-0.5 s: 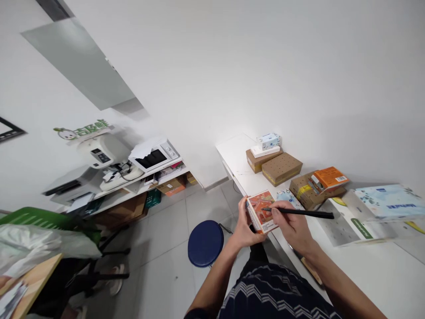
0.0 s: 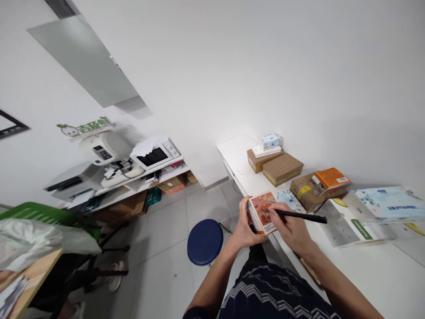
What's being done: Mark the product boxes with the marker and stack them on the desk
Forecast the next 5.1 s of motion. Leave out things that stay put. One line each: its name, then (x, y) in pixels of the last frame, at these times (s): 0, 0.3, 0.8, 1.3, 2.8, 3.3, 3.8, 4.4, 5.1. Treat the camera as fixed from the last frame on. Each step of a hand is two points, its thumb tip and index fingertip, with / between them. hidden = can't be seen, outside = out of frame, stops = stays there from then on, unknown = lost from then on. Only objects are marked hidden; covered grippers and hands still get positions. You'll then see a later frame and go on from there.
small orange and white box: (259, 209) (256, 207) (251, 204) (250, 204) (249, 198) (248, 195) (246, 193) (240, 197) (255, 206)
black marker pen: (296, 215) (296, 211) (312, 227) hidden (319, 242) stops
smartphone: (309, 270) (309, 270) (309, 270) (309, 270) (278, 231) (268, 224) (269, 224) (300, 247) (308, 258)
right hand: (271, 212)/(266, 212) (272, 208)/(269, 210) (310, 233)/(311, 239) unknown

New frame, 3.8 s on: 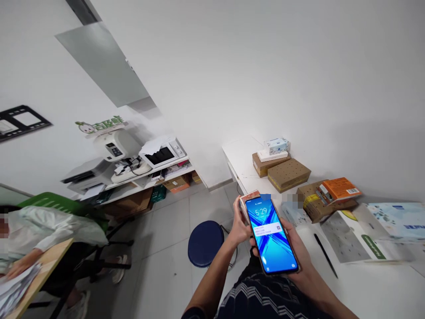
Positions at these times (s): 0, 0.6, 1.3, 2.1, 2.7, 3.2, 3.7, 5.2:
small orange and white box: (249, 198) (243, 202) (258, 212) (283, 227) (282, 213) (288, 169) (298, 183) (298, 183)
smartphone: (271, 235) (304, 259) (311, 271) stops
dotted brown cardboard box with yellow tape: (289, 175) (289, 175) (289, 175) (289, 175) (286, 172) (263, 189) (261, 192) (270, 212)
left hand: (261, 229)/(240, 195) (250, 219)/(223, 193) (261, 231)/(244, 199) (279, 221)/(280, 192) (283, 187)/(280, 170) (258, 208)/(255, 189) (247, 193)/(248, 196) (245, 223)/(235, 198)
right hand: (272, 218)/(253, 224) (299, 260)/(302, 250) (289, 231)/(289, 223) (290, 225)/(296, 215) (285, 209)/(292, 198) (286, 172)/(289, 164) (272, 179)/(275, 178) (314, 218)/(299, 212)

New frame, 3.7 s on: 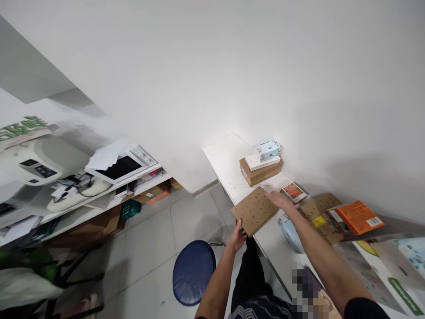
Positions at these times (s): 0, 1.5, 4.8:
dotted brown cardboard box with yellow tape: (256, 210) (283, 274) (280, 276)
left hand: (241, 218)/(241, 216) (253, 318)/(229, 249) (235, 289)/(229, 250)
right hand: (266, 194)/(269, 191) (347, 284)/(316, 258) (334, 278)/(308, 264)

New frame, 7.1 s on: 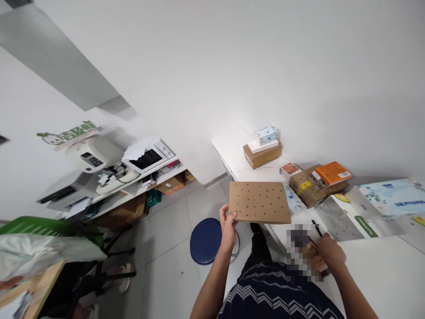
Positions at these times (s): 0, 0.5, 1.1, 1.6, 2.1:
black marker pen: (318, 229) (327, 226) (307, 227) (280, 219) (277, 221)
dotted brown cardboard box with yellow tape: (260, 202) (259, 200) (271, 204) (278, 209) (277, 209)
left hand: (234, 212)/(230, 208) (235, 212)/(229, 203) (246, 216)/(238, 202) (252, 222)/(243, 205) (251, 223)/(243, 206)
right hand: (323, 238)/(321, 240) (318, 228)/(319, 232) (280, 217)/(282, 215) (258, 208)/(255, 208) (256, 209)/(253, 210)

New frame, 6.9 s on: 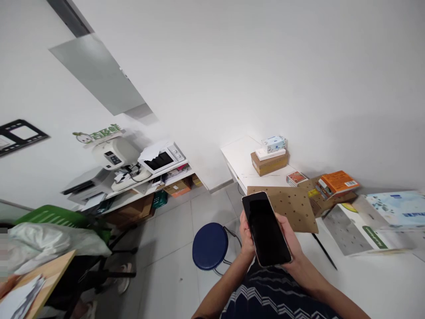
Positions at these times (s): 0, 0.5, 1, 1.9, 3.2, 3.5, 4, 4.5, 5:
smartphone: (266, 229) (264, 229) (285, 245) (306, 255) (316, 263) stops
dotted brown cardboard box with yellow tape: hidden hidden (255, 201) hidden hidden (278, 179) (278, 184) stops
blue and white tissue pack: hidden hidden (296, 206) (296, 206) (287, 210) (284, 186) (292, 168) (296, 171) (296, 171)
blue and white tissue pack: (276, 144) (276, 144) (276, 144) (276, 144) (276, 144) (276, 144) (276, 144) (274, 143) (265, 180)
right hand: (268, 212)/(269, 220) (269, 213)/(267, 218) (284, 233)/(272, 232) (307, 259)/(306, 250) (291, 215)/(295, 206) (288, 191)/(292, 182) (292, 171)/(294, 167) unknown

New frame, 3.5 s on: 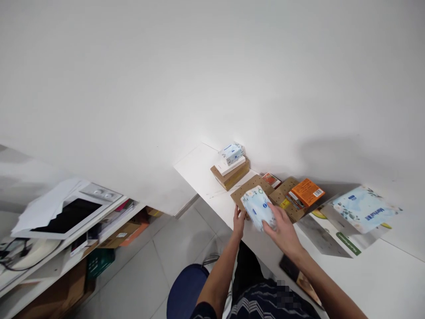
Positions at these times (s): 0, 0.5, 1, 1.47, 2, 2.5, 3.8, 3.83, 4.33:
blue and white tissue pack: (259, 208) (259, 180) (263, 181) stops
blue and white tissue pack: (232, 153) (232, 153) (233, 153) (237, 209) (254, 254) (253, 258) (259, 265) (260, 266) (253, 267)
left hand: (245, 207)/(238, 203) (226, 174)/(219, 167) (231, 160)/(224, 153) (221, 212)/(224, 209) (243, 283)/(233, 250) (245, 302)/(241, 271) (242, 302)/(230, 270) (242, 301)/(230, 270) (235, 300)/(224, 278)
right hand: (266, 219)/(266, 203) (262, 188)/(261, 181) unknown

